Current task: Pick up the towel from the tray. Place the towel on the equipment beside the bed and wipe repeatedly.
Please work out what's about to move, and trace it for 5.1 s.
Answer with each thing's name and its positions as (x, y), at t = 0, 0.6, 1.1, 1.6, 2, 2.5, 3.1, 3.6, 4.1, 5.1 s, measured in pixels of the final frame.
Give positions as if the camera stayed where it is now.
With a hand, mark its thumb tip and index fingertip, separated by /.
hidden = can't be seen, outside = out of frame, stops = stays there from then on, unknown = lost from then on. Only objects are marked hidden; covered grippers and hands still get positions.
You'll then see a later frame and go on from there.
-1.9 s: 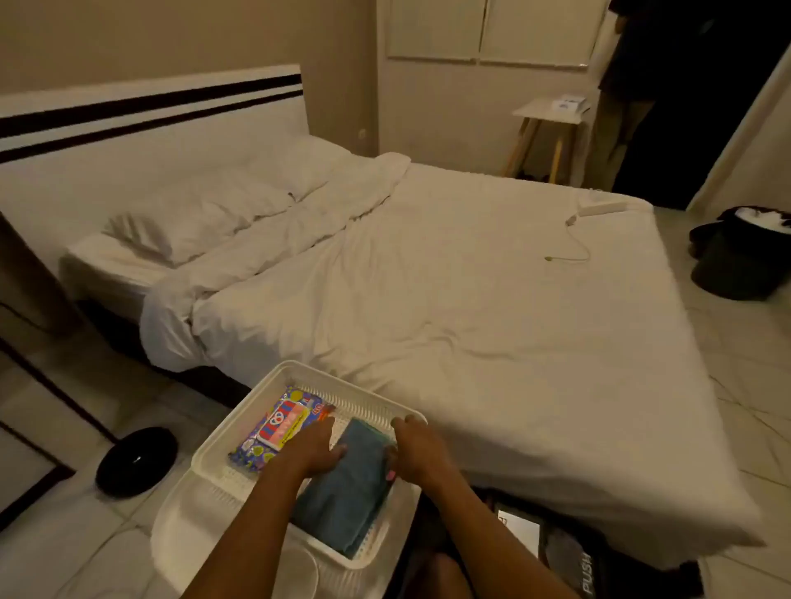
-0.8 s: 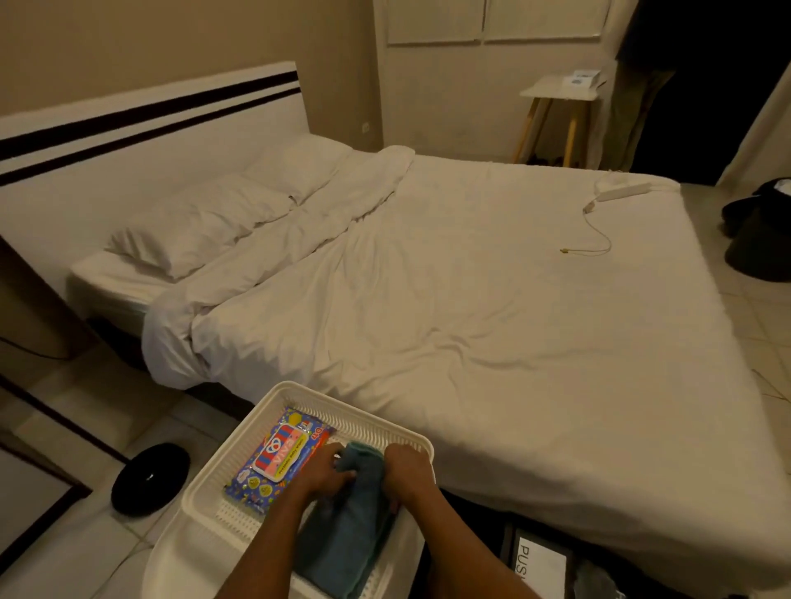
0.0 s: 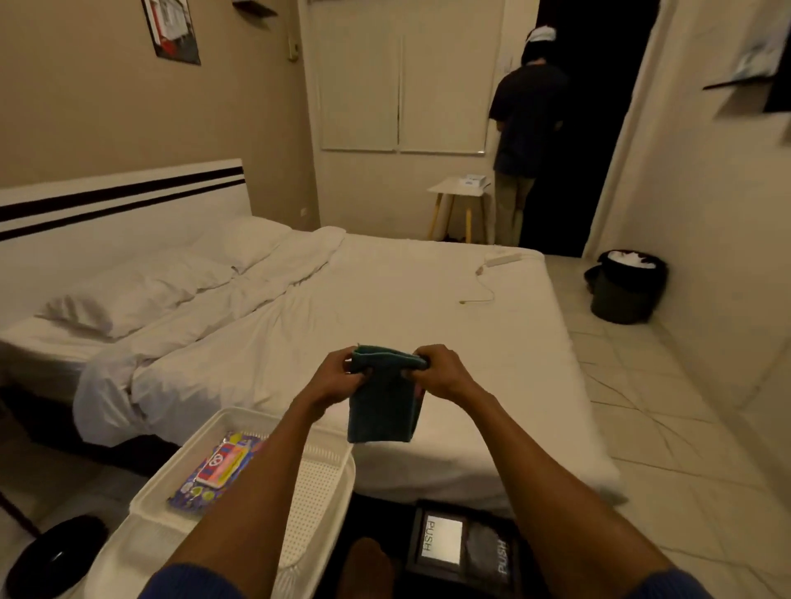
folded blue towel with pink tag: (384, 394) (495, 532) (491, 585) (489, 562) (479, 557) (487, 556) (488, 563) (493, 580) (493, 575) (494, 573)
left hand: (367, 371)/(376, 354) (473, 494)/(474, 479) (464, 562)/(469, 542) (473, 526)/(466, 515) (452, 515)/(448, 500) (446, 535)/(442, 504) (449, 540)/(444, 506) (451, 553)/(446, 519) (449, 545)/(445, 513) (451, 546)/(445, 513)
right hand: (405, 372)/(409, 374) (521, 509)/(522, 510) (508, 569)/(512, 568) (503, 528)/(506, 527) (493, 530)/(497, 516) (456, 540)/(478, 511) (464, 553)/(480, 521) (466, 567)/(482, 536) (468, 560)/(483, 534) (470, 553)/(483, 523)

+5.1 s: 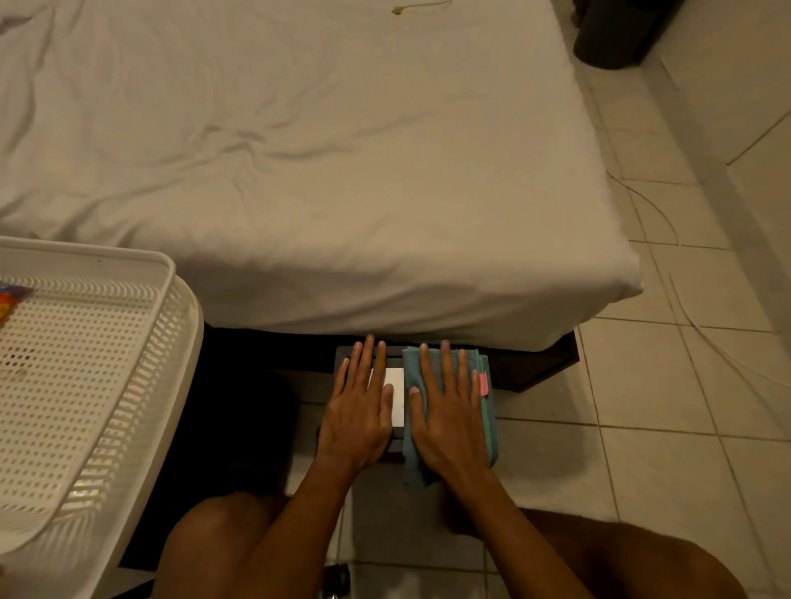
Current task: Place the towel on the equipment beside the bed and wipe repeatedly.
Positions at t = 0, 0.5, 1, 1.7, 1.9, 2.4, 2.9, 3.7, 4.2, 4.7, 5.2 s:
folded blue towel with pink tag: (449, 411) (452, 414) (448, 413) (451, 408) (448, 415) (462, 426) (465, 430) (463, 435) (459, 425) (459, 439) (467, 427)
left hand: (387, 384)/(377, 343) (386, 381)/(376, 341) (386, 383)/(376, 342) (390, 382)/(381, 342) (391, 384)/(386, 344) (400, 402)/(392, 359) (402, 403)/(395, 361) (399, 401)/(390, 360) (396, 397)/(381, 357) stops
right hand: (415, 389)/(432, 347) (421, 382)/(436, 342) (416, 392)/(430, 351) (417, 384)/(433, 343) (417, 390)/(438, 350) (429, 403)/(448, 361) (429, 405)/(449, 363) (426, 408)/(446, 366) (424, 391)/(445, 351) (422, 422)/(445, 379) (442, 392)/(464, 356)

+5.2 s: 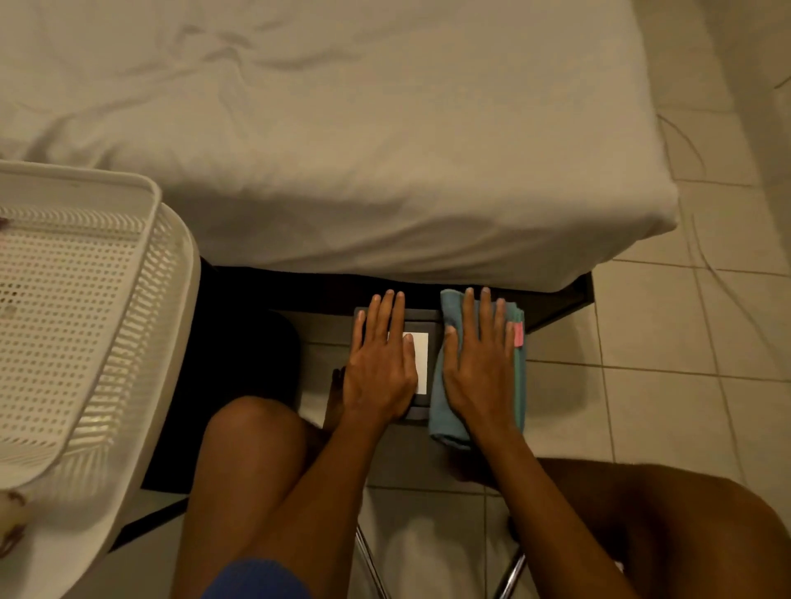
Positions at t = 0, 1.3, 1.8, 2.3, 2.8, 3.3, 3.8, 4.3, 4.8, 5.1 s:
folded blue towel with pink tag: (478, 367) (476, 370) (477, 375) (486, 380) (489, 364) (488, 390) (493, 375) (490, 392) (490, 373) (488, 372)
right hand: (453, 333)/(477, 296) (445, 351)/(464, 311) (444, 366)/(462, 324) (452, 365)/(481, 322) (459, 344)/(489, 301) (469, 385)/(499, 346) (488, 333)/(515, 302) (485, 381)/(514, 349) (463, 342)/(493, 305) (452, 344)/(477, 303)

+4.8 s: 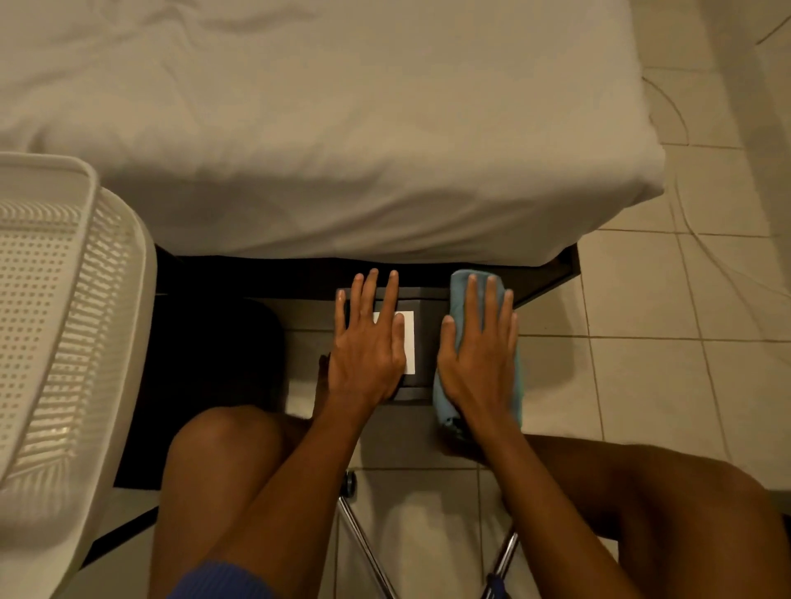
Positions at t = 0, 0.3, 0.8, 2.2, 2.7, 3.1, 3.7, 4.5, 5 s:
folded blue towel with pink tag: (477, 353) (475, 352) (468, 357) (458, 358) (459, 355) (463, 357) (468, 356) (472, 344) (474, 346)
right hand: (448, 322)/(477, 283) (438, 326)/(461, 281) (430, 338)/(454, 297) (418, 348)/(431, 303) (416, 339)/(430, 295) (427, 344)/(448, 301) (427, 341)/(432, 295) (435, 316)/(440, 272) (434, 330)/(430, 280)

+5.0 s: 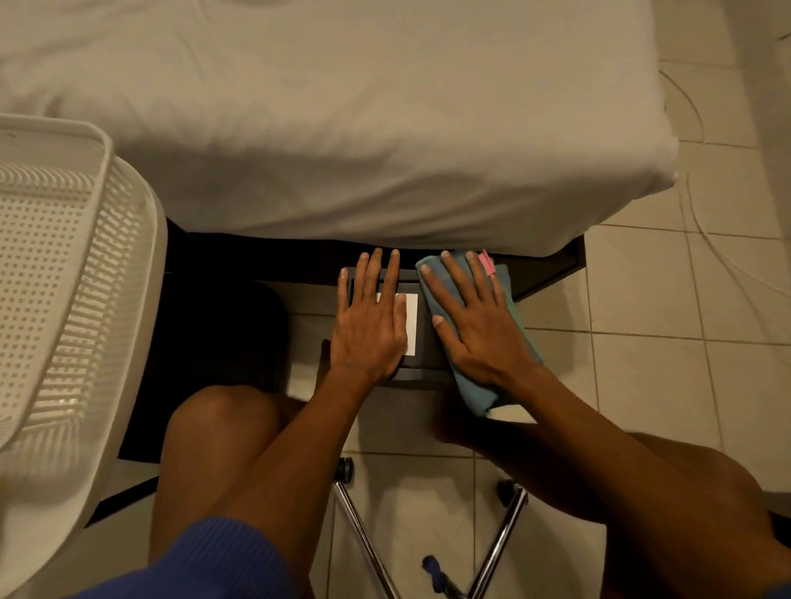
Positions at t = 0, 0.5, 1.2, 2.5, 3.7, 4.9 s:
folded blue towel with pink tag: (477, 331) (478, 330) (467, 335) (454, 340) (458, 339) (463, 341)
left hand: (399, 298)/(388, 255) (397, 297)/(383, 254) (396, 296)/(380, 252) (394, 296)/(380, 253) (508, 311)/(478, 304) (511, 322)/(509, 316)
right hand: (438, 314)/(436, 264) (455, 294)/(482, 253) (431, 312)/(459, 268) (417, 321)/(441, 281) (508, 309)/(503, 310) (519, 289)/(504, 293)

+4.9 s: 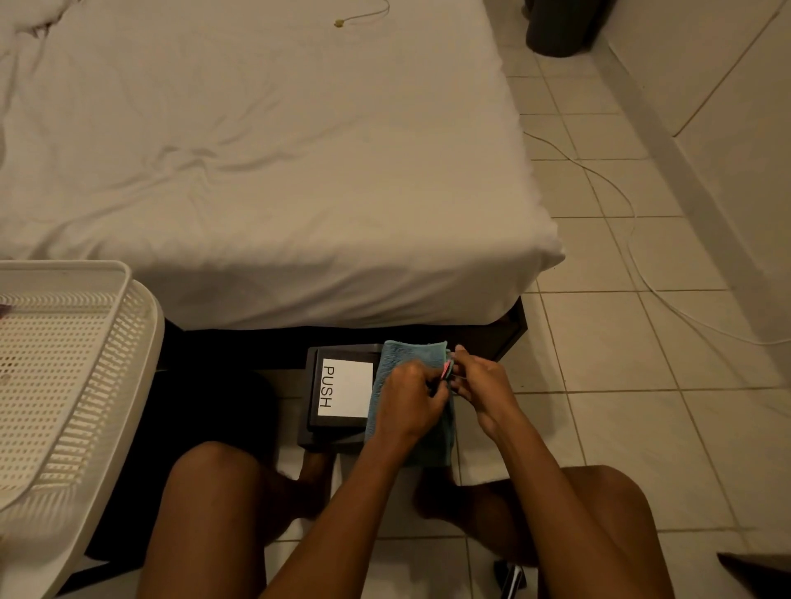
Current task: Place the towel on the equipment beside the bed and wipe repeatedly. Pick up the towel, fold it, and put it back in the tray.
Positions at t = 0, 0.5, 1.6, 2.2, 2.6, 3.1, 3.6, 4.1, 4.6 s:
folded blue towel with pink tag: (412, 401) (410, 404) (427, 340) (367, 353) (49, 217) outside outside (25, 375) (35, 368)
left hand: (447, 380)/(448, 376) (406, 360)/(384, 326) (374, 266)/(382, 257) (290, 281)/(298, 273) outside outside outside (17, 318)/outside outside
right hand: (455, 351)/(443, 357) (442, 358)/(441, 348) (526, 251)/(506, 237) (461, 244)/(435, 234) (133, 97)/(92, 91) outside (33, 315)/(15, 309) (84, 287)/(80, 286) (23, 458)/(46, 409)

